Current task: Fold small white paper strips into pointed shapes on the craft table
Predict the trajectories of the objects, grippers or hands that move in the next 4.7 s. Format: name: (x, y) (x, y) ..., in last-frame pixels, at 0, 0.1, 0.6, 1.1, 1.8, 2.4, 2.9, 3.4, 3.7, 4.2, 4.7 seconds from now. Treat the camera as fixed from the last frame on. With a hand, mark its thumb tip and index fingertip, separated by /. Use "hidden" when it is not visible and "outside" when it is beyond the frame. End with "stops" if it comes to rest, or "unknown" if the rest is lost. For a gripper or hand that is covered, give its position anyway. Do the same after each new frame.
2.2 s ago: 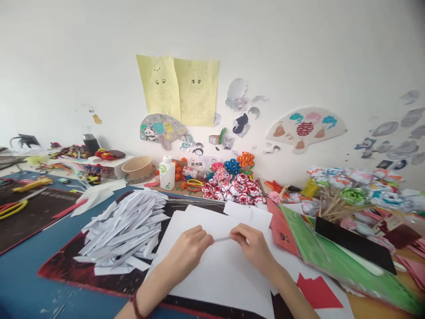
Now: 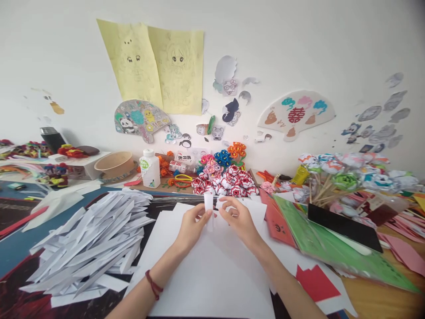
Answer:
small white paper strip: (209, 209) (214, 216) (214, 224) (214, 228) (211, 240) (215, 238) (242, 206) (225, 219) (220, 210) (212, 233) (215, 230)
left hand: (214, 210)/(218, 210) (217, 213)/(221, 215) (218, 215)/(219, 222) (217, 215)/(217, 217) (212, 213)/(212, 221) (216, 216)/(216, 226) (218, 219)/(217, 233) (226, 233)/(224, 218) (224, 226)/(220, 213) (210, 213)/(210, 219) (210, 215)/(215, 213)
right hand: (220, 211)/(218, 202) (220, 210)/(219, 203) (219, 213)/(220, 218) (219, 214)/(221, 220) (215, 222)/(219, 230) (221, 212)/(221, 220) (251, 193)/(254, 204) (227, 206)/(235, 220) (219, 212)/(216, 208) (215, 219)/(219, 228) (215, 218)/(212, 221)

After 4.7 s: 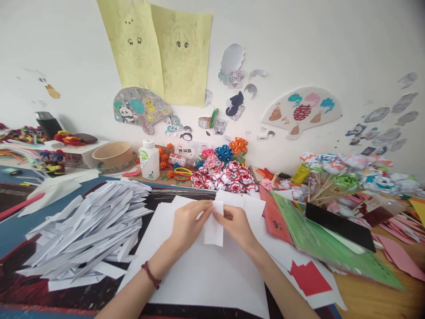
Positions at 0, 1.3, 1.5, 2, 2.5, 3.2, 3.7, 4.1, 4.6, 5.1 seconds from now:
small white paper strip: (214, 224) (220, 232) (220, 233) (222, 234) (222, 235) (227, 230) (227, 229) (228, 223) (226, 232) (219, 238)
left hand: (210, 209)/(214, 207) (213, 210)/(212, 213) (213, 209)/(211, 214) (212, 208)/(212, 213) (214, 211)/(211, 219) (216, 211)/(214, 219) (215, 213)/(211, 219) (213, 207)/(211, 215) (213, 211)/(214, 215) (212, 212)/(211, 220)
right hand: (214, 212)/(211, 215) (215, 215)/(231, 224) (215, 216)/(230, 225) (214, 217)/(228, 225) (214, 219)/(216, 225) (219, 214)/(221, 220) (220, 210)/(223, 218) (223, 208)/(224, 215) (217, 213)/(220, 224) (213, 219)/(225, 229)

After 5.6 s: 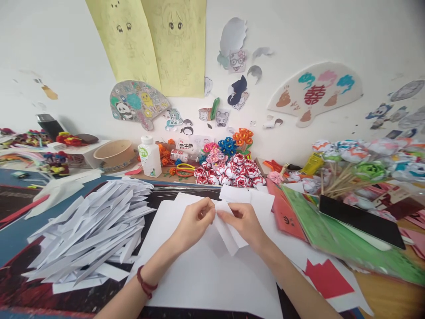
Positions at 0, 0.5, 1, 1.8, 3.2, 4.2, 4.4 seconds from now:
small white paper strip: (229, 229) (232, 227) (230, 223) (227, 196) (216, 193) (188, 165) (215, 177)
left hand: (216, 211)/(214, 219) (218, 211)/(217, 217) (218, 209)/(215, 213) (216, 213)/(220, 198) (218, 220)/(227, 215) (219, 200)/(220, 205) (216, 200)/(217, 199)
right hand: (221, 211)/(233, 221) (222, 210)/(231, 220) (221, 214)/(226, 218) (230, 200)/(230, 206) (227, 207)/(230, 205) (231, 189)/(229, 182) (230, 186)/(229, 185)

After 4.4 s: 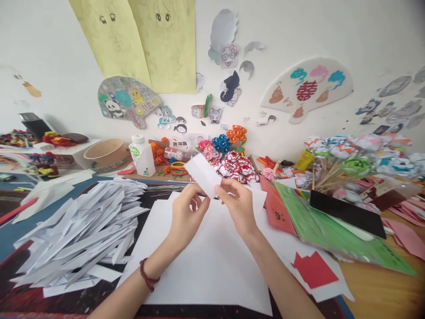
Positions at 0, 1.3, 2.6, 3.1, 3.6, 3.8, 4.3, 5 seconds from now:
small white paper strip: (203, 175) (213, 186) (219, 191) (222, 189) (221, 188) (219, 189) (220, 190) (219, 193)
left hand: (206, 198)/(207, 197) (207, 201)/(207, 202) (209, 199)/(208, 207) (213, 202)/(211, 211) (210, 201)/(206, 211) (207, 198)/(204, 203) stops
right hand: (218, 184)/(218, 183) (215, 201)/(217, 204) (213, 201)/(210, 204) (216, 201)/(214, 204) (213, 200)/(212, 202) (210, 201)/(209, 202) (211, 201)/(209, 203) (214, 193)/(215, 196)

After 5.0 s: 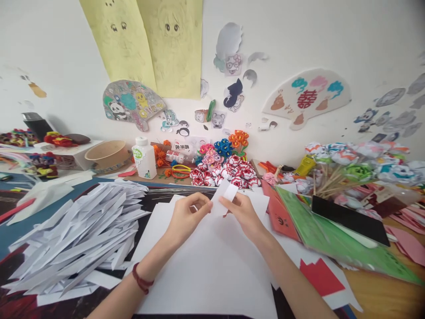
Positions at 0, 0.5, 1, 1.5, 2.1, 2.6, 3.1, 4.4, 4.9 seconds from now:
small white paper strip: (224, 198) (218, 205) (214, 214) (215, 216) (207, 209) (212, 214) (216, 212) (218, 220) (216, 217)
left hand: (212, 204)/(211, 209) (208, 199)/(206, 203) (209, 205)/(209, 210) (209, 210)/(208, 218) (201, 200)/(201, 201) (206, 203)/(205, 200) (208, 209)/(214, 201) (211, 207)/(211, 213) (209, 204)/(209, 210)
right hand: (220, 198)/(220, 201) (214, 206)/(212, 205) unknown

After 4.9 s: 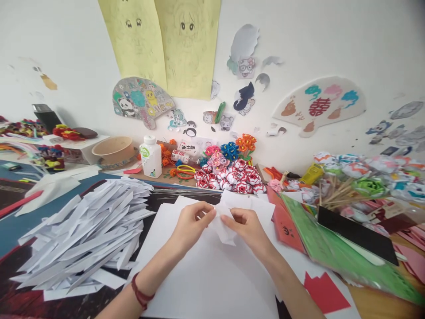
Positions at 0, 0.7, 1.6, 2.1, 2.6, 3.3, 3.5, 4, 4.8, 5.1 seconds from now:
small white paper strip: (224, 224) (222, 228) (222, 230) (225, 231) (221, 231) (226, 228) (222, 235) (222, 237) (229, 237) (231, 239)
left hand: (218, 210)/(217, 216) (219, 209)/(218, 212) (218, 211)/(215, 213) (218, 210)/(216, 213) (218, 211)/(217, 215) (218, 211)/(217, 216) (218, 214)/(217, 220) (217, 217)/(218, 222) (221, 218)/(221, 225) (222, 219)/(219, 228)
right hand: (223, 216)/(223, 223) (220, 219)/(218, 220) (220, 221)/(216, 219) (220, 221)/(220, 224) (218, 223)/(228, 231) (222, 220)/(239, 230) (219, 224)/(223, 227) (220, 222)/(223, 230) (225, 216)/(223, 224) (229, 216)/(224, 222)

